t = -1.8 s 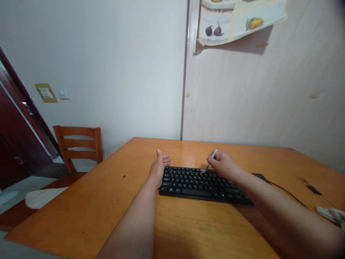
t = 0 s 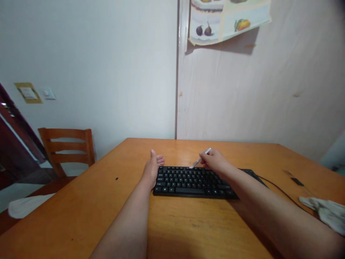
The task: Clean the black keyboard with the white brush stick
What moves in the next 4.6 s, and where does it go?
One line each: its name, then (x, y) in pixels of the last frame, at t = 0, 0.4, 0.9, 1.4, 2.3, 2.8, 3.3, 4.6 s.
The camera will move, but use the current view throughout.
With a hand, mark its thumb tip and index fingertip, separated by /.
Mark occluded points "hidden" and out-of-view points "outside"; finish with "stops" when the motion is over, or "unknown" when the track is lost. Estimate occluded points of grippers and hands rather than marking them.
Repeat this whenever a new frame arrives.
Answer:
white brush stick: (201, 158) (218, 159) (245, 157) (342, 174) (315, 172) (270, 157) (228, 142) (211, 159)
crumpled white cloth: (327, 212) (327, 212) (327, 212) outside (322, 184) (206, 163) (133, 173) (112, 170)
black wire keycap puller: (297, 181) (297, 181) (297, 181) (297, 181) (292, 177) (257, 165) (223, 153) hidden
left hand: (151, 151)/(164, 157) (151, 151)/(163, 157) (153, 150)/(163, 157) (190, 151)/(187, 150) (267, 175)/(271, 164) (198, 161)/(199, 152) (129, 171)/(129, 159) unknown
right hand: (200, 155)/(201, 161) (217, 157)/(219, 163) (243, 153)/(239, 154) (314, 184)/(319, 177) (295, 180)/(300, 176) unknown

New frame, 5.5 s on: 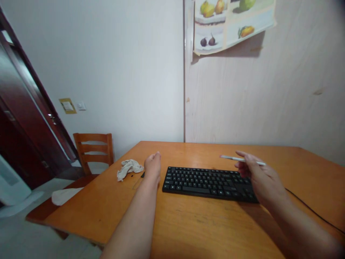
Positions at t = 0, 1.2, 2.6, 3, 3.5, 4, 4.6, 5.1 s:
white brush stick: (243, 160) (270, 167) (178, 160) (189, 162) (208, 162) (226, 164) (242, 167) (260, 166)
left hand: (159, 152)/(161, 159) (159, 154)/(172, 159) stops
right hand: (248, 156)/(237, 154) (271, 164)/(271, 165) (175, 160)/(177, 163) (188, 159)/(189, 165) (206, 160)/(208, 166) (224, 161)/(227, 168) (242, 163)/(246, 171) (259, 162)/(262, 169)

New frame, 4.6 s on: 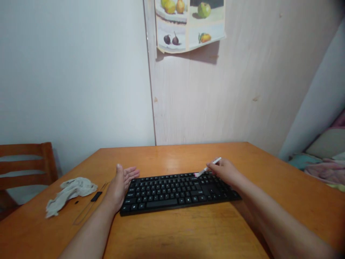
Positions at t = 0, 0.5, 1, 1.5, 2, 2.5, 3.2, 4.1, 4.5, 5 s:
white brush stick: (208, 168) (222, 165) (237, 155) (221, 164) (222, 164) (215, 167) (214, 161) (165, 175) (142, 178) (163, 177)
right hand: (208, 165)/(211, 171) (221, 161)/(223, 167) (231, 158)/(232, 161) (221, 159)/(222, 164) (223, 158)/(223, 163) (216, 161)/(217, 166) (212, 158)/(211, 162) (161, 173)/(165, 177) (138, 177)/(141, 179) (160, 176)/(162, 178)

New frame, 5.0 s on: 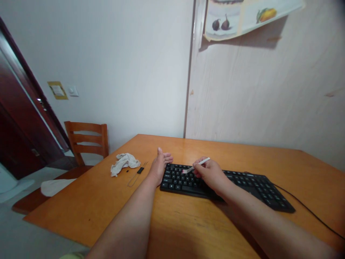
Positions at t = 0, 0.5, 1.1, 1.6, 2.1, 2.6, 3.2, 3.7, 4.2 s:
white brush stick: (196, 165) (215, 164) (206, 165) (231, 167) (255, 171) (266, 172) (257, 171) (259, 170) (269, 171)
right hand: (194, 164)/(195, 167) (211, 162)/(213, 166) (203, 163)/(205, 166) (228, 165)/(231, 170) (253, 168)/(254, 174) (264, 169)/(265, 175) (256, 169)/(255, 174) (257, 167)/(257, 171) (266, 167)/(266, 172)

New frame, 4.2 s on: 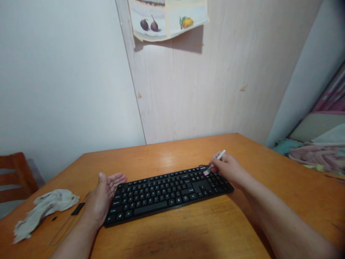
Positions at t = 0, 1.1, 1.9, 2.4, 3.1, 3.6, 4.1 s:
white brush stick: (215, 163) (220, 162) (218, 163) (225, 157) (190, 166) (132, 181) (133, 181)
left hand: (102, 173)/(123, 176) (102, 173)/(123, 176) (102, 172)/(123, 175) (102, 173)/(124, 175) (96, 175)/(123, 173) stops
right hand: (212, 159)/(213, 164) (218, 161)/(218, 159) (215, 163)/(214, 160) (220, 156)/(221, 156) (185, 163)/(189, 167) (125, 181)/(131, 182) (129, 181)/(131, 185)

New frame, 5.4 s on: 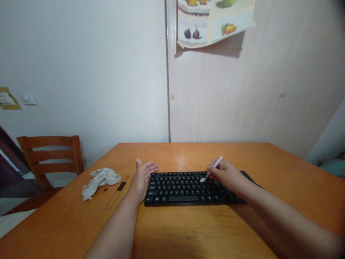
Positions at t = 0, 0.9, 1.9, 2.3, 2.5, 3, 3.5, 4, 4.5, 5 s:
white brush stick: (212, 169) (230, 163) (206, 163) (165, 172) (160, 172) (180, 172) (198, 172) (212, 171) (220, 170) (225, 169)
right hand: (208, 168)/(210, 171) (223, 161)/(227, 167) (201, 162)/(205, 165) (162, 171)/(164, 173) (157, 172)/(159, 175) (177, 172)/(179, 175) (195, 172)/(197, 174) (209, 170)/(211, 174) (217, 168)/(220, 175) (223, 166)/(225, 170)

